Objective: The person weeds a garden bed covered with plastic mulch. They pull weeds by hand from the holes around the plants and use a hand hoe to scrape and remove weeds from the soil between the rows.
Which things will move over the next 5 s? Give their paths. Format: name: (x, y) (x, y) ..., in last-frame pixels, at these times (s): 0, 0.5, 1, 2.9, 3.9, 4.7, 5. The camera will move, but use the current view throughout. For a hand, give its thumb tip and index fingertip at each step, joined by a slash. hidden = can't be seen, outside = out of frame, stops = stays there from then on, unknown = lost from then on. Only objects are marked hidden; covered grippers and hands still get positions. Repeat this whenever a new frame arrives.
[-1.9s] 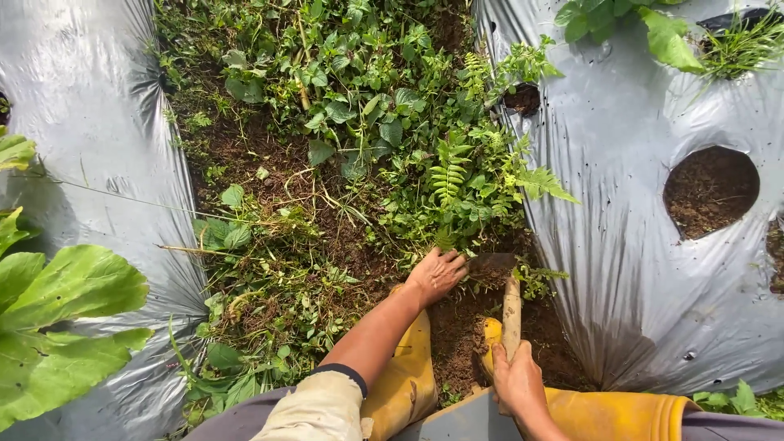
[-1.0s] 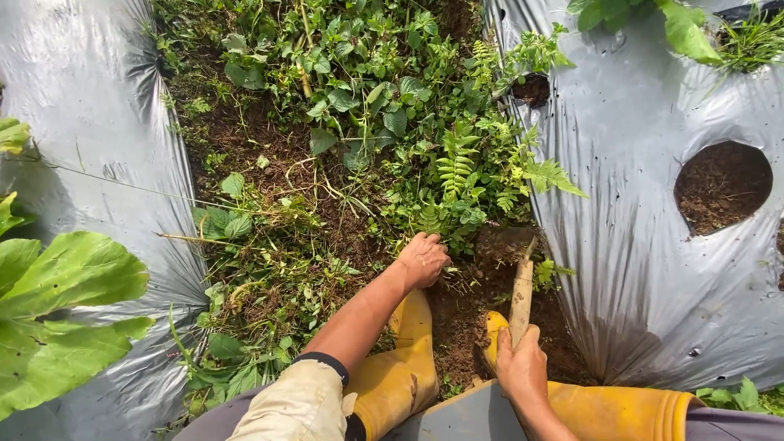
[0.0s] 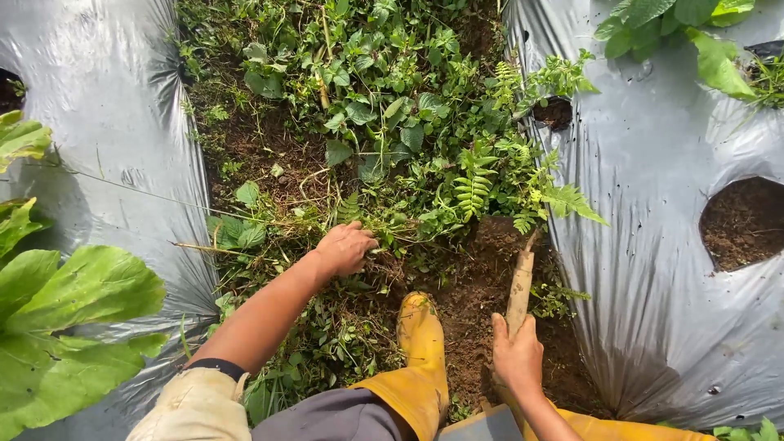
hand hoe with wooden handle: (519, 284) (497, 283) (500, 273) (480, 255) (482, 231) (469, 235) (450, 240)
small fern frond: (350, 209) (325, 214) (314, 215) hidden hidden hidden hidden
left hand: (363, 259)/(378, 242) (349, 243)/(355, 234) (333, 237)/(320, 248) (369, 258)/(367, 247) (354, 252)/(347, 265) (350, 258)/(342, 263) (354, 260)/(351, 269)
right hand: (494, 316)/(506, 331) (480, 315)/(491, 327) (482, 305)/(491, 315) (458, 292)/(463, 295) (466, 256)/(475, 259) (452, 265)/(459, 271) (433, 271)/(443, 275)

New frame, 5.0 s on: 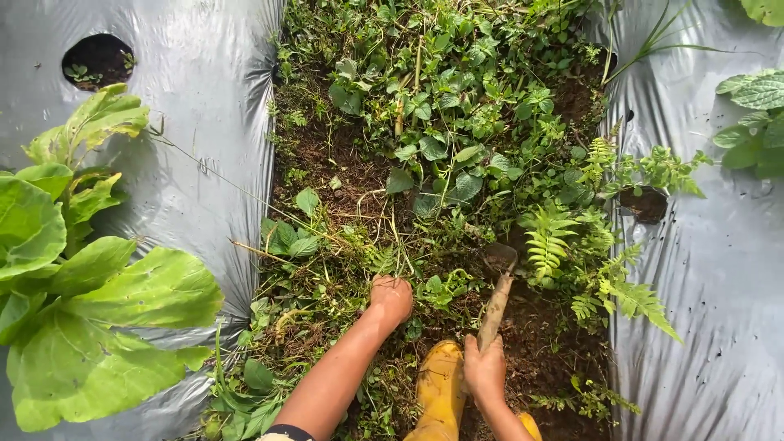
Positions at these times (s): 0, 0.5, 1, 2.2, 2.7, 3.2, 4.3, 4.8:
hand hoe with wooden handle: (496, 306) (500, 253) (505, 234) (522, 255) (516, 303) (535, 321) (460, 348) (421, 317)
small fern frond: hidden hidden hidden hidden (414, 279) (432, 287) (396, 265) (369, 249)
left hand: (390, 295)/(385, 304) (402, 303)/(401, 306) (414, 300)/(435, 292) (417, 290)/(434, 277) (409, 294)/(430, 293) (425, 338)/(449, 321) (408, 308)/(411, 292) (364, 268)/(381, 254)
right hand: (472, 334)/(480, 339) (476, 287)/(481, 289) (476, 267)/(481, 271) (494, 283)/(502, 287) (493, 334)/(499, 334) (507, 352)/(513, 359) (443, 387)/(444, 383) (409, 344)/(417, 332)

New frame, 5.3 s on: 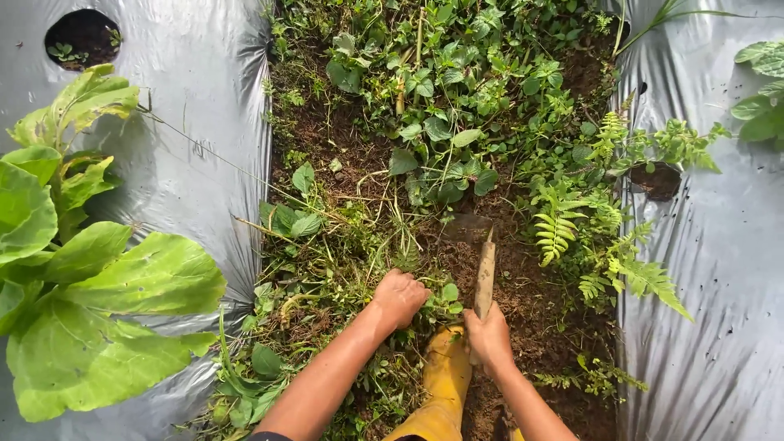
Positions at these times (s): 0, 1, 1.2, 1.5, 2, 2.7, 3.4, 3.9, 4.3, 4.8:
hand hoe with wooden handle: (485, 277) (475, 346) (534, 327) (544, 350) (455, 334) (484, 246) (460, 264) (413, 290) (420, 271) (438, 272)
small fern frond: (405, 260) (427, 278) (425, 278) (422, 276) (383, 238) (321, 221) (327, 224) (384, 215) (335, 218) (329, 220)
left hand: (404, 302)/(423, 295) (413, 318)/(434, 300) (408, 323)/(435, 307) (412, 321)/(434, 307) (383, 273)/(408, 264) (341, 253)/(353, 238) (347, 243)/(346, 228) (389, 259)/(402, 249) (356, 240)/(359, 231) (335, 238)/(355, 222)
right hand: (468, 313)/(473, 311) (463, 387)/(470, 384) (500, 369)/(507, 373) (511, 390)/(517, 398) (441, 376)/(445, 360) (452, 286)/(462, 281) (438, 295)/(449, 290) (406, 317)/(414, 312) (408, 307)/(420, 299) (426, 320)/(436, 321)

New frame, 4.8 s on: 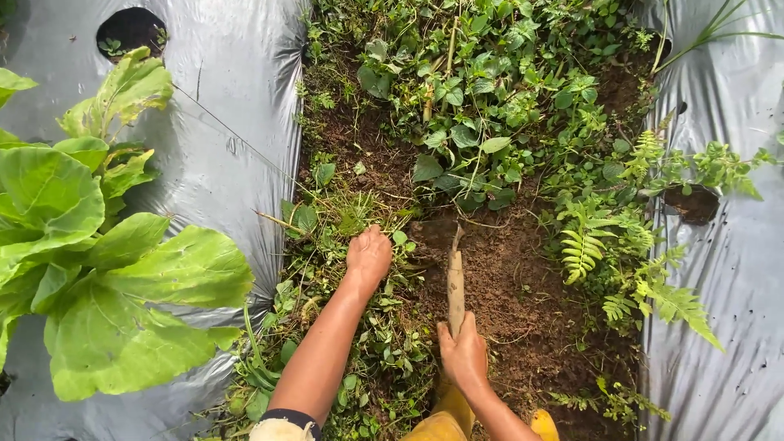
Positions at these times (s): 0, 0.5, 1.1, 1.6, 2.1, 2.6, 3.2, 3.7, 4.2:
hand hoe with wooden handle: (456, 282) (427, 292) (527, 279) (666, 344) (591, 315) (516, 287) (522, 328) stops
small fern frond: (350, 222) (349, 231) (363, 242) (385, 273) (481, 235) (593, 176) outside outside outside
left hand: (355, 240)/(375, 226) (357, 243)/(373, 229) (394, 289)/(396, 276) (428, 325)/(441, 307) (507, 313)/(533, 282) (592, 252)/(604, 242) outside outside outside
right hand: (441, 330)/(451, 332) (430, 343)/(437, 338) (505, 354)/(516, 353) (621, 416)/(630, 428) (568, 379)/(573, 386) (527, 313)/(530, 314) outside outside outside

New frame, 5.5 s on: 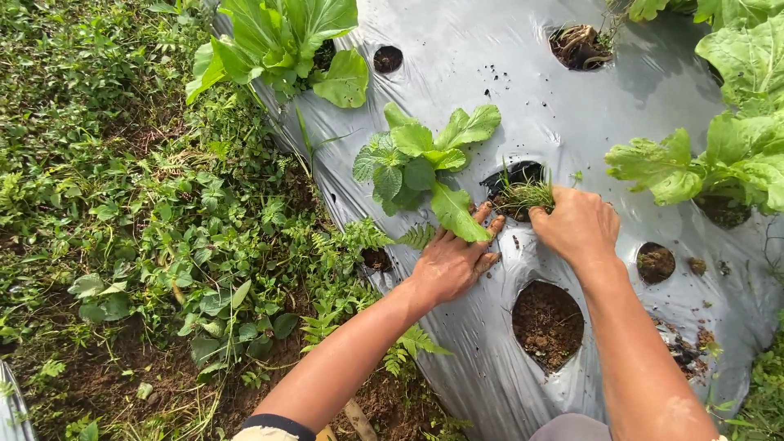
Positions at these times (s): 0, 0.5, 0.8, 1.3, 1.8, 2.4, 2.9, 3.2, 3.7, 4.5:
grass clump with roots: (524, 196) (515, 193) (514, 194) (519, 191) (602, 168) (441, 234) (438, 201) (422, 198) (409, 194) hidden
broad-leaved weed with dark textured leaves: (393, 169) (393, 169) (393, 169) (393, 169) (393, 169) (393, 169) (401, 155) (382, 155) (374, 170) (411, 179)
small fern frond: (416, 235) (417, 235) (417, 234) (416, 236) (414, 234) (390, 232) hidden hidden hidden hidden
left hand: (494, 254)/(503, 220) (497, 255)/(500, 223) (499, 253)/(497, 227) (493, 254)/(499, 222) (493, 259)/(495, 228) (385, 211)/(387, 195) (400, 196)/(395, 187) (392, 193)/(393, 192) (387, 195)/(383, 185) (387, 225)/(388, 190)
right hand: (536, 214)/(551, 215) (519, 213)/(531, 206) (526, 218)/(532, 216) (529, 213)/(538, 215) (574, 166)/(590, 215) (426, 247)/(442, 228) (431, 184)/(453, 185) (415, 195)/(436, 188) (400, 196)/(417, 199) (396, 203)/(413, 193)

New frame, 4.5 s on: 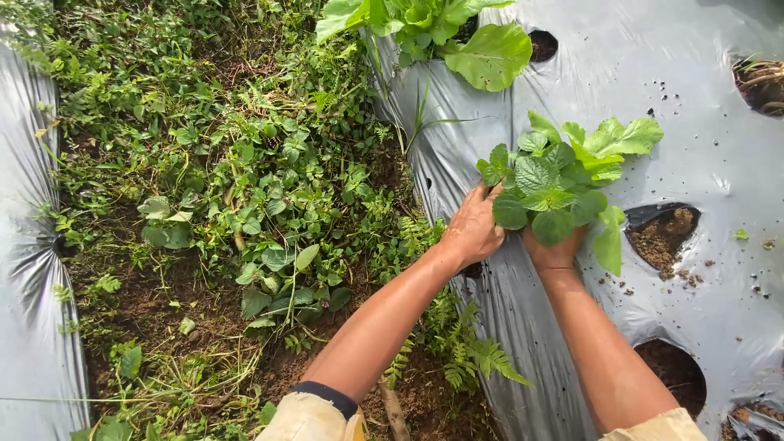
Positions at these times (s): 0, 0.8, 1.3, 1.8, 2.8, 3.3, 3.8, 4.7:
broad-leaved weed with dark textured leaves: (543, 190) (467, 207) (525, 204) (538, 172) (401, 272) (389, 281) (398, 320) (407, 320)
small feathery light-green weed: (461, 239) (461, 239) (461, 239) (461, 239) (451, 257) (469, 298) (447, 308) hidden
left hand: (494, 232)/(506, 194) (438, 223)/(436, 190) (431, 222)/(432, 204) (430, 230)/(434, 217) (389, 314)/(391, 309) (369, 326)/(370, 324) (364, 325)/(370, 314) (374, 324)/(375, 307)
right hand: (513, 211)/(534, 204) (494, 230)/(509, 227) (522, 233)/(534, 232) (537, 205)/(544, 190) (435, 283)/(434, 290) (422, 303)/(423, 271) (417, 339)/(425, 353) (432, 321)/(437, 329)

